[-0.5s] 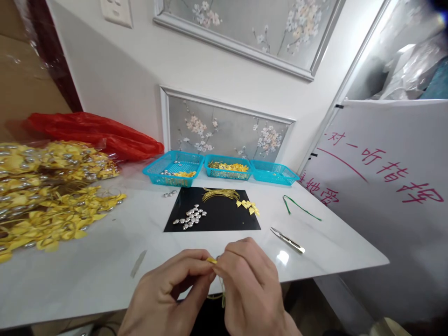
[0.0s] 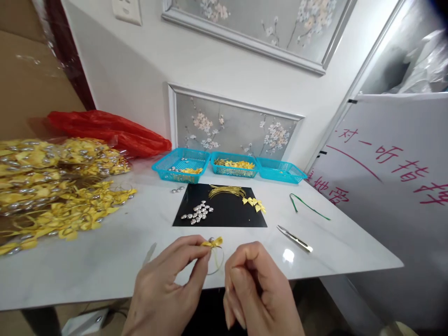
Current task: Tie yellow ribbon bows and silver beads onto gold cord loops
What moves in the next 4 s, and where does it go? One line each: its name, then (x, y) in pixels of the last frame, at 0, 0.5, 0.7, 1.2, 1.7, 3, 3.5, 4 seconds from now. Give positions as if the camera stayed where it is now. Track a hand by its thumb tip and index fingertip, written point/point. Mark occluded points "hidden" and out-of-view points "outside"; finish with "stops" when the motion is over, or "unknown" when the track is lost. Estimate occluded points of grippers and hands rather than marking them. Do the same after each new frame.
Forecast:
yellow ribbon bow with silver bead and gold cord loop: (213, 244) (203, 244) (215, 253) (221, 255) (223, 244) (224, 247) (227, 254) (227, 254)
left hand: (204, 250)/(210, 253) (195, 254)/(194, 256) (202, 263)/(199, 265) (208, 262)/(209, 252) (216, 250)/(213, 252) (215, 253)/(212, 251) (219, 257)/(215, 255) (213, 258)/(208, 255)
right hand: (235, 260)/(228, 281) (275, 250)/(264, 271) (240, 248)/(234, 254) (232, 256)/(234, 275) (242, 243)/(231, 250) (236, 257)/(225, 266) (238, 263)/(234, 248) (236, 260)/(228, 262)

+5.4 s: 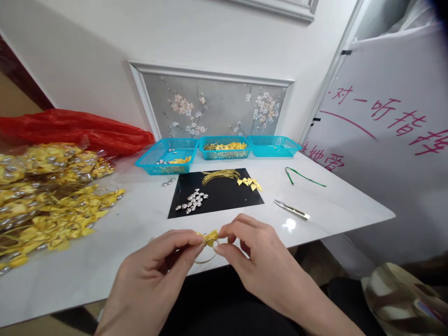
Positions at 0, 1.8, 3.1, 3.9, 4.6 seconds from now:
left hand: (202, 244)/(202, 243) (216, 240)/(215, 254) (213, 236)/(214, 253) (219, 241)/(219, 253) (208, 233)/(212, 253)
right hand: (220, 243)/(214, 245) (199, 266)/(185, 291) (227, 238)/(214, 251) (222, 244)/(205, 254) (233, 210)/(232, 224)

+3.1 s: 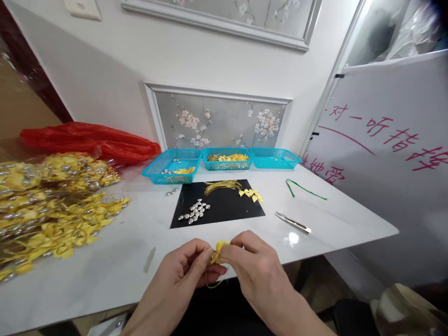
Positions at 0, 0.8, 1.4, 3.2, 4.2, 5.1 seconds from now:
yellow ribbon bow with silver bead and gold cord loop: (218, 252) (218, 245) (216, 248) (209, 242) (219, 248) (229, 233)
metal thread snips: (294, 223) (294, 223) (294, 223) (294, 223) (277, 262) (241, 240)
thin gold thread: hidden hidden (226, 248) hidden (243, 242) hidden
left hand: (217, 246)/(218, 264) (223, 252)/(222, 264) (213, 243)/(215, 264) (216, 245)/(205, 250) (225, 254)/(210, 244) (234, 237)/(222, 230)
right hand: (231, 249)/(217, 262) (226, 255)/(209, 264) (237, 221)/(236, 235) (270, 209)/(260, 212) (275, 264)/(263, 261) (246, 243)/(244, 258)

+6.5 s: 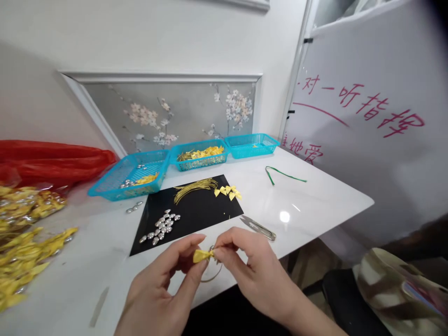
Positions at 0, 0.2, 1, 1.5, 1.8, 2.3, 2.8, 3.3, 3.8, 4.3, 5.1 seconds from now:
yellow ribbon bow with silver bead and gold cord loop: (206, 255) (196, 268) (159, 306) (169, 300) (171, 300) (164, 334) outside outside outside outside outside
left hand: (204, 254)/(200, 239) (192, 270)/(190, 255) (166, 306)/(168, 286) (160, 304)/(164, 281) (156, 315)/(154, 281) (150, 328)/(153, 324) outside outside outside unknown
right hand: (216, 251)/(212, 264) (213, 260)/(204, 274) (184, 312)/(160, 332) (185, 317)/(175, 292) (186, 297)/(180, 290) (193, 316)/outside (195, 323)/outside (183, 327)/outside outside outside unknown

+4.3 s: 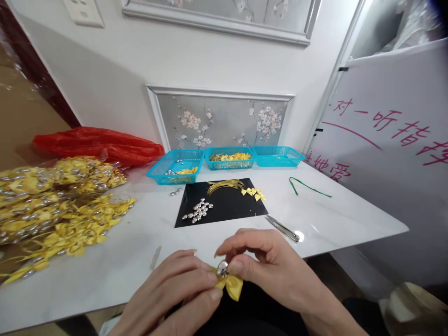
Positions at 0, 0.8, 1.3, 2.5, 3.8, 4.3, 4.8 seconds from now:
yellow ribbon bow with silver bead and gold cord loop: (227, 280) (87, 274) (36, 283) hidden hidden hidden hidden
thin gold thread: hidden hidden (218, 283) (236, 247) (242, 247) (237, 249) (228, 253)

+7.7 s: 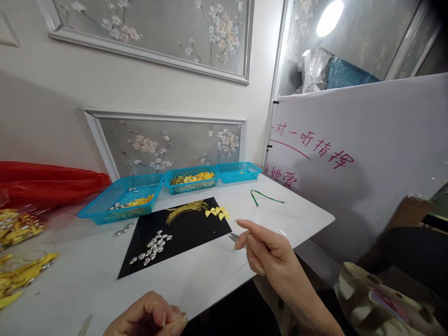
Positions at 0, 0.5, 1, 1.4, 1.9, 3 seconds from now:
metal thread snips: (236, 239) (236, 239) (238, 242) (246, 234) (243, 238) (243, 238)
yellow ribbon bow: (223, 215) (223, 215) (223, 215) (223, 215) (223, 215) (183, 308)
right hand: (248, 236)/(237, 221) (252, 238)/(235, 231) (244, 239)/(236, 243) (245, 235)/(248, 233) (228, 222)/(230, 218) (192, 284)/(200, 295)

